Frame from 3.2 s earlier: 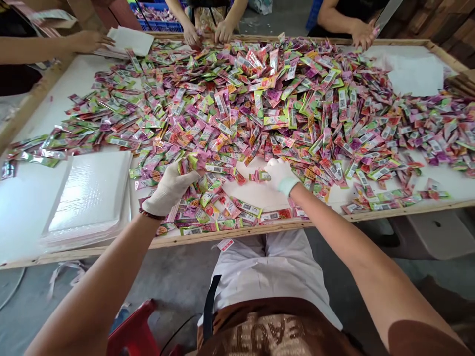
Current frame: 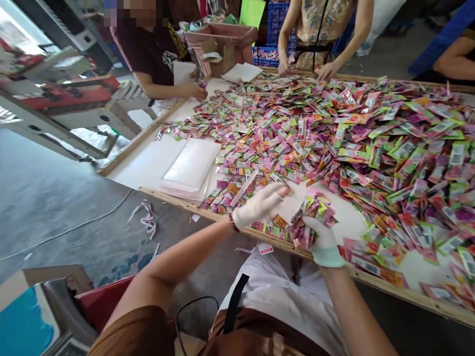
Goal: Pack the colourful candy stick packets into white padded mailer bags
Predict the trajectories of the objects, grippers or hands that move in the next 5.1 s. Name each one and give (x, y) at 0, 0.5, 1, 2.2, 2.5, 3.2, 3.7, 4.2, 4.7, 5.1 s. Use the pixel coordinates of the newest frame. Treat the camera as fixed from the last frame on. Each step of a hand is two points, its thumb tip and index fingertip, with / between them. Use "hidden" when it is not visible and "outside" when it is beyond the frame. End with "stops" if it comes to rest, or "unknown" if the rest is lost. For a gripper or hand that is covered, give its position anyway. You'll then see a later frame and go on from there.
white padded mailer bag: (191, 164) (197, 159) (287, 194) (289, 197) (287, 189) (340, 180) (339, 189) (312, 228) (312, 232) (313, 244)
bunch of colourful candy stick packets: (310, 220) (321, 215) (330, 212) (325, 220) (337, 210) (384, 168) hidden hidden hidden hidden
left hand: (280, 190)/(283, 182) (205, 173)/(210, 168) (323, 205)/(323, 211) (321, 216)/(324, 216) (333, 206)/(334, 214) (359, 156)/(348, 162) (361, 171)/(357, 179) (317, 279)/(298, 286) (297, 273)/(283, 284) (293, 254)/(288, 268)

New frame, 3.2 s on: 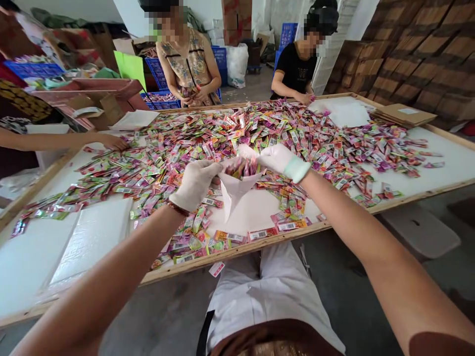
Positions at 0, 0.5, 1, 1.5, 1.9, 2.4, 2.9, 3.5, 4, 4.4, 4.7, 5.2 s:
white padded mailer bag: (239, 183) (240, 190) (243, 229) (244, 232) (247, 241) (244, 236) (244, 241) (240, 230) (196, 213) (179, 178) (166, 152) (166, 152)
left hand: (223, 166)/(220, 173) (231, 175)/(231, 180) (254, 266)/(246, 284) (240, 274)/(235, 293) (230, 260)/(233, 275) (227, 271)/(227, 281) (213, 269)/(213, 275) (226, 247)/(220, 254) (199, 206)/(203, 210) unknown
right hand: (251, 158)/(267, 165) (263, 189)/(273, 199) (265, 248)/(263, 247) (257, 266)/(253, 261) (232, 233)/(222, 223) (231, 281)/(229, 277) (317, 251)/(312, 248) (265, 234)/(272, 244) (262, 209)/(257, 198) (269, 204)/(272, 191) (247, 231)/(242, 214) (244, 196)/(244, 195)

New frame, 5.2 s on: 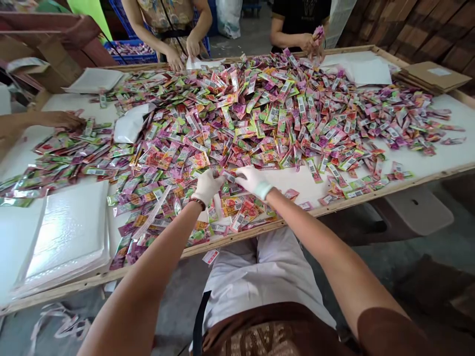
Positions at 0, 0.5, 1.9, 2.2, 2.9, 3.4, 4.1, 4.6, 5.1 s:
bunch of colourful candy stick packets: (226, 176) (227, 175) (243, 193) (233, 187) (245, 203) (242, 172) (243, 178) (238, 182) (232, 188)
left hand: (224, 179)/(219, 182) (228, 184)/(225, 179) (240, 200)/(238, 194) (232, 195)/(230, 190) (243, 212)/(238, 206) (238, 179)/(237, 171) (237, 183)/(239, 177) unknown
right hand: (237, 179)/(238, 178) (262, 180)/(260, 175) (260, 209)/(264, 205) (267, 202)/(263, 200) (256, 219)/(249, 215) (280, 199)/(273, 188) (263, 175)/(264, 168) unknown

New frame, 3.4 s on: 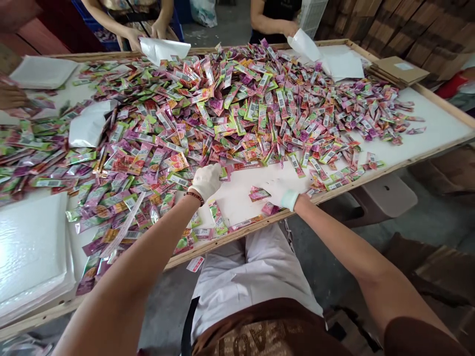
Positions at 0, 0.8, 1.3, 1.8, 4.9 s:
white padded mailer bag: (28, 247) (28, 247) (28, 247) (28, 247) (2, 266)
bunch of colourful candy stick packets: (223, 173) (225, 179) (219, 184) (212, 192) (234, 211)
right hand: (265, 197)/(258, 187) (246, 174)/(247, 166) unknown

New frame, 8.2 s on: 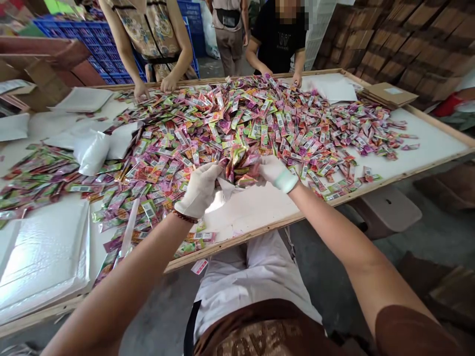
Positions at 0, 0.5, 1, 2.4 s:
white padded mailer bag: (232, 184) (235, 166) (248, 227) (247, 231)
left hand: (226, 165)/(220, 171) (209, 152)/(209, 155) (241, 248)/(234, 250) (231, 270)/(231, 279)
right hand: (247, 164)/(252, 171) (250, 143)/(261, 152) (277, 274)/(287, 285) (236, 278)/(240, 277)

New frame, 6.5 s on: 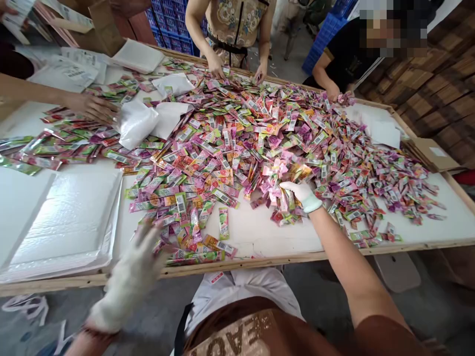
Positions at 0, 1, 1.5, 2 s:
heap of colourful candy stick packets: (281, 186) (297, 190) hidden hidden
right hand: (282, 182)/(281, 182) (303, 194)/(310, 182) unknown

